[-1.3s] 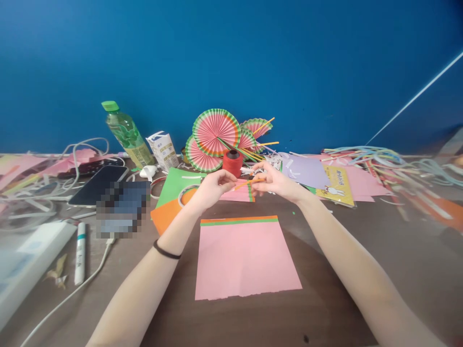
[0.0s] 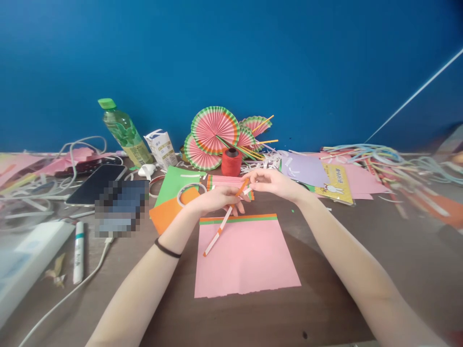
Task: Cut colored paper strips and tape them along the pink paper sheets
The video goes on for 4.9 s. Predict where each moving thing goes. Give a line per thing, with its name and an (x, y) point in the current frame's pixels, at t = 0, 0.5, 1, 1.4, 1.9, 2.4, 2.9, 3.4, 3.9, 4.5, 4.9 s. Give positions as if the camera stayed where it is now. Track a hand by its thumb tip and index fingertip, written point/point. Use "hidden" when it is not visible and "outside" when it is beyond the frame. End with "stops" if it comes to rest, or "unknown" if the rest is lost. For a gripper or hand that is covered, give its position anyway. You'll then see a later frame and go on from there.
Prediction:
orange paper strip: (227, 216) (227, 222) (227, 224) (227, 225) (227, 225) (226, 226) (225, 227) (225, 228) (226, 227) stops
left hand: (243, 201)/(250, 203) (243, 203)/(252, 209) (242, 206)/(254, 211) (242, 207)/(254, 213) (243, 208)/(256, 215) (247, 206)/(255, 216) (248, 208)/(255, 220) (247, 209)/(255, 220) (249, 201)/(254, 208) (247, 199)/(254, 208) (246, 198)/(250, 207)
right hand: (251, 187)/(254, 188) (249, 194)/(254, 194) (247, 196)/(252, 195) (248, 196)/(251, 196) (248, 196)/(252, 196) (247, 197)/(252, 197) (247, 199)/(251, 199) (247, 199)/(251, 199) (246, 196)/(252, 198) (246, 194)/(252, 196) (245, 189)/(251, 186)

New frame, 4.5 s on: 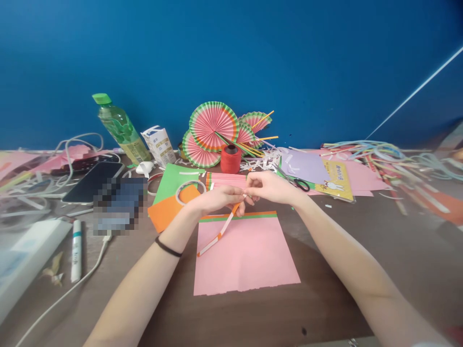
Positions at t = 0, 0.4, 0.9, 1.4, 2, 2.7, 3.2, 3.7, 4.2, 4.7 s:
orange paper strip: (226, 224) (224, 222) (221, 218) (215, 205) (228, 201) (230, 192) (229, 196) (229, 195) (237, 186) (242, 182)
left hand: (246, 197)/(253, 206) (245, 196)/(249, 205) (240, 195)/(246, 204) (238, 195)/(241, 204) (244, 189)/(241, 196) (203, 178)/(202, 183) (182, 175)/(183, 173) (192, 162)/(192, 169) (246, 188)/(244, 183) (241, 183)/(240, 183)
right hand: (245, 191)/(251, 193) (244, 186)/(250, 183) (245, 180)/(249, 191) (245, 192)/(247, 197) (241, 189)/(245, 194) (255, 181)/(256, 185) (256, 183)/(254, 187) (252, 184)/(251, 188) (247, 184)/(249, 189) (245, 185)/(245, 188)

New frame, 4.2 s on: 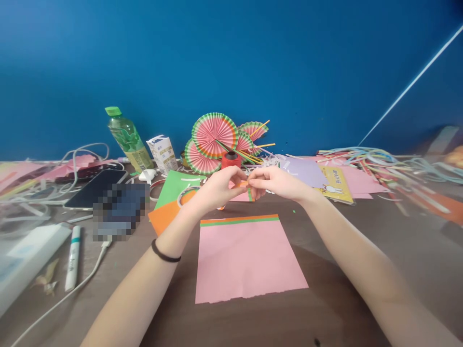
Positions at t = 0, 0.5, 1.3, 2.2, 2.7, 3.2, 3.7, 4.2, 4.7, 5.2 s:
left hand: (248, 188)/(246, 183) (242, 183)/(241, 184) (231, 189)/(228, 193) (238, 188)/(238, 193) (240, 187)/(240, 192) (234, 183)/(235, 188) (220, 177)/(220, 183) (175, 179)/(180, 178) (205, 174)/(210, 169) (231, 193)/(230, 198)
right hand: (248, 184)/(250, 189) (246, 185)/(247, 188) (260, 182)/(257, 186) (246, 192)/(244, 198) (246, 191)/(243, 198) (249, 187)/(246, 193) (249, 184)/(248, 190) (249, 182)/(247, 186) (248, 187)/(243, 189) (254, 181)/(251, 187)

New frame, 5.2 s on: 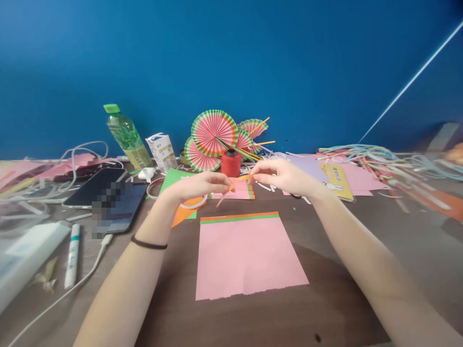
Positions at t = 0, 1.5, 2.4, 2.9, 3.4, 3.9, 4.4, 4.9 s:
orange paper strip: (240, 179) (255, 184) (253, 186) (252, 186) (264, 190) (255, 193) (259, 187) (253, 188)
flat pink paper sheet with orange and green border: (247, 253) (247, 253) (247, 253) (247, 253) (247, 253) (247, 253) (243, 235) (243, 226)
left hand: (230, 190)/(230, 195) (241, 184)/(244, 188) (243, 185)/(242, 191) (241, 186)/(241, 193) (197, 181)/(196, 183) (204, 176)/(206, 179) (232, 208)/(226, 204) (233, 192)/(233, 196)
right hand: (254, 178)/(250, 183) (247, 187)/(246, 191) (248, 187)/(246, 191) (248, 189)/(246, 193) (253, 184)/(251, 189) (250, 190)/(248, 195) (256, 186)/(252, 191) (255, 188)/(253, 193)

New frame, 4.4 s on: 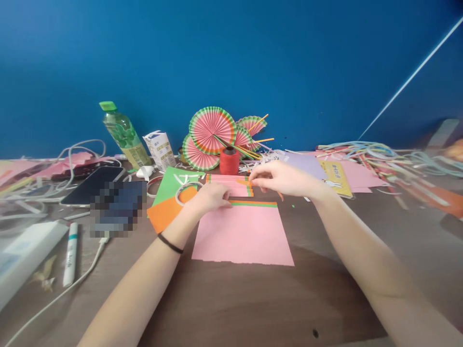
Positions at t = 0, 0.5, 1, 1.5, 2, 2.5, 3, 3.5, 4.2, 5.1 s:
orange paper strip: (258, 184) (251, 186) (240, 189) (242, 190) (243, 189) (246, 190) (247, 204) (248, 225) (253, 244) (254, 249)
left hand: (230, 206)/(224, 202) (232, 190)/(231, 194) (229, 177)/(242, 190) (231, 188)/(234, 187) (219, 180)/(219, 179) (215, 178)/(213, 177) (212, 204)/(211, 202) (214, 221)/(211, 222) (215, 244)/(212, 246) (217, 251)/(213, 252)
right hand: (254, 184)/(251, 188) (253, 185)/(251, 191) (250, 192)/(245, 197) (244, 193)/(249, 195) (255, 190)/(257, 197) (259, 196)/(259, 198) (264, 208)/(266, 209) (267, 227)/(268, 227) (277, 245)/(280, 244) (276, 253)/(281, 248)

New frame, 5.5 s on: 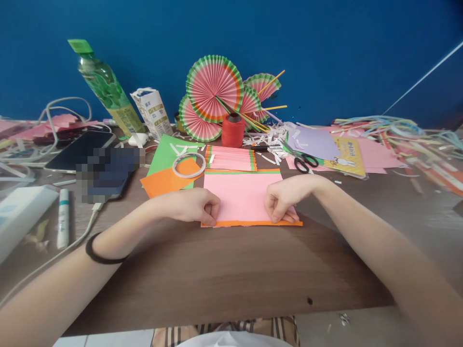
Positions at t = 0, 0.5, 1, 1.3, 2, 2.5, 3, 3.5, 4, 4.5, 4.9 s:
left hand: (215, 225)/(208, 223) (213, 225)/(208, 224) (214, 225)/(208, 224) (214, 226)/(208, 223) (213, 225)/(206, 222) (210, 225)/(203, 222) (204, 224)/(200, 221) (203, 222)/(199, 220) (228, 217)/(226, 226) (234, 217)/(236, 221) (237, 217)/(247, 226)

